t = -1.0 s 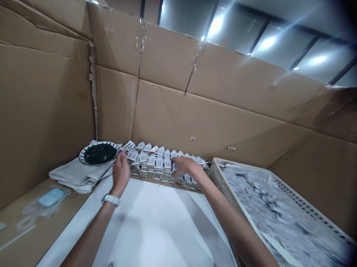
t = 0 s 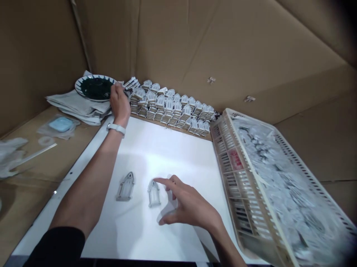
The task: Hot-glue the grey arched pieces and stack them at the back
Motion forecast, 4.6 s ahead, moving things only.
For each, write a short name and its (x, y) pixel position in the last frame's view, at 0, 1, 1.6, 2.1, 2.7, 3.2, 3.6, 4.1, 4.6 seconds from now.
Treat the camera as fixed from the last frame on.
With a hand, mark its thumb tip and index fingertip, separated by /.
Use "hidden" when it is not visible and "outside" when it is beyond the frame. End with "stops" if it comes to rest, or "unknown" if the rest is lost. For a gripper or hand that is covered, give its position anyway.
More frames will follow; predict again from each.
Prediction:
grey arched piece: (154, 193) (125, 185) (158, 158) (199, 113) (198, 111) (199, 114) (199, 114) (199, 114) hidden
grey arched piece: (126, 187) (120, 192) (155, 162) (198, 116) (197, 114) (199, 117) (199, 117) (199, 117) hidden
left hand: (114, 83)/(121, 85) (121, 86)/(127, 88) (116, 84)/(124, 88) (117, 89)/(123, 89) (120, 87)/(125, 91) unknown
right hand: (162, 230)/(154, 181) (120, 205)/(126, 172) (154, 172)/(156, 152) (192, 124)/(192, 111) (187, 122)/(187, 110) (187, 123)/(189, 109) (195, 116)/(194, 106) (230, 104)/(226, 86) (207, 202)/(200, 191)

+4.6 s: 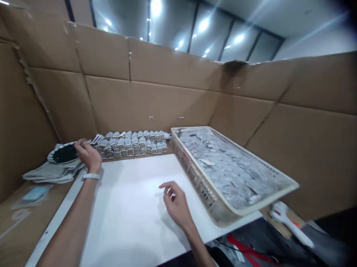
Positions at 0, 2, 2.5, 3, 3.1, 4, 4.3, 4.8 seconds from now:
small clear plastic bag: hidden (219, 134) (219, 134) (231, 128) (232, 130) (239, 128) (298, 211) hidden
bunch of grey arched pieces: hidden (219, 135) (218, 135) (214, 139) (212, 140) (176, 165) (178, 173) (178, 173)
left hand: (84, 140)/(87, 139) (219, 131)/(219, 133) (215, 131)/(219, 135) (214, 132)/(215, 135) (212, 132)/(213, 135) (180, 164)/(176, 166) (181, 174)/(179, 172) (181, 173)/(179, 170)
right hand: (168, 197)/(159, 190) (218, 135)/(219, 136) (225, 131)/(226, 132) (240, 123)/(237, 131) (242, 123)/(238, 131) (249, 122)/(248, 131) (296, 195)/(301, 209) outside/(307, 263)

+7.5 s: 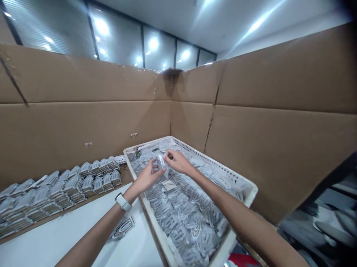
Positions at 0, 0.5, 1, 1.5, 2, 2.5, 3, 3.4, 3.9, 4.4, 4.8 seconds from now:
small clear plastic bag: (161, 162) (164, 164) (158, 163) (156, 160) (157, 166) (192, 184) outside hidden hidden hidden hidden
bunch of grey arched pieces: (160, 162) (162, 164) (158, 166) (155, 162) (154, 172) (133, 189) (153, 187) (140, 188) (125, 190) (124, 217) (123, 217)
grey arched piece: hidden hidden hidden hidden hidden (151, 188) (165, 210) (170, 203) (127, 192) (126, 220) (124, 220)
right hand: (161, 157)/(164, 159) (164, 157)/(166, 156) (162, 159)/(166, 160) (160, 156)/(161, 159) (155, 156)/(159, 158) (186, 173)/(202, 174) outside outside unknown

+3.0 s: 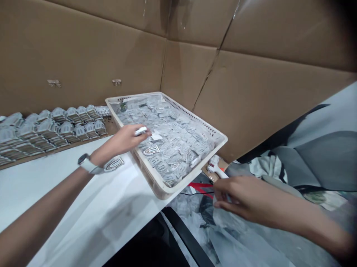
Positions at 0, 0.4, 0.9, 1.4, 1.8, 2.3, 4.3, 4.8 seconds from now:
bunch of grey arched pieces: (141, 131) (126, 133) (110, 135) (113, 159) (111, 159) (108, 157) hidden hidden
grey arched piece: (151, 150) (155, 148) (113, 136) (115, 160) (113, 161) hidden hidden hidden
bunch of grey arched pieces: hidden hidden hidden hidden hidden (156, 131) (105, 153) (112, 152)
left hand: (153, 134)/(150, 137) (155, 154)/(152, 149) (116, 136)/(113, 138) (116, 156)/(110, 158) (117, 157)/(111, 159) (115, 148)/(117, 147) (112, 152)/(112, 149) (113, 156)/(115, 152)
right hand: (217, 201)/(222, 207) (213, 232)/(212, 227) unknown

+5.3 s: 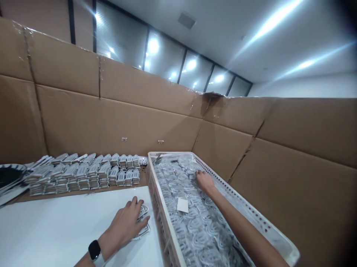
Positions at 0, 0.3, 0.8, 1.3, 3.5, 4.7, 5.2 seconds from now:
small clear plastic bag: (195, 177) (196, 173) (172, 176) (168, 184) hidden hidden hidden
bunch of grey arched pieces: hidden (195, 177) (173, 175) (168, 182) (138, 202) stops
left hand: (145, 216)/(143, 207) (146, 215)/(145, 205) (160, 187)/(157, 176) (167, 186)/(162, 174) (142, 204)/(141, 197) (142, 196)/(142, 193) (142, 194)/(142, 193)
right hand: (193, 180)/(195, 174) (195, 167)/(196, 165) (181, 173)/(182, 176) (180, 187)/(174, 180) outside (190, 169)/(192, 165) (192, 166)/(196, 164)

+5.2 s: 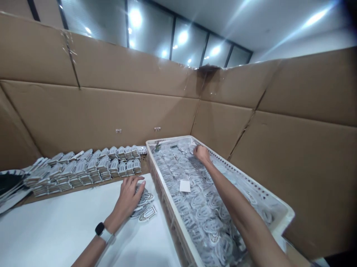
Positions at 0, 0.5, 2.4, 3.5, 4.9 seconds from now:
small clear plastic bag: (192, 151) (179, 151) (175, 175) hidden hidden
bunch of grey arched pieces: hidden (178, 154) (176, 181) (140, 188) (143, 177)
left hand: (143, 182)/(144, 181) (157, 183)/(159, 181) (177, 176)/(175, 173) (144, 186)/(142, 184) (141, 180)/(139, 174)
right hand: (192, 150)/(195, 147) (184, 144)/(185, 146) (176, 163)/(173, 164) outside (173, 168)/(171, 152)

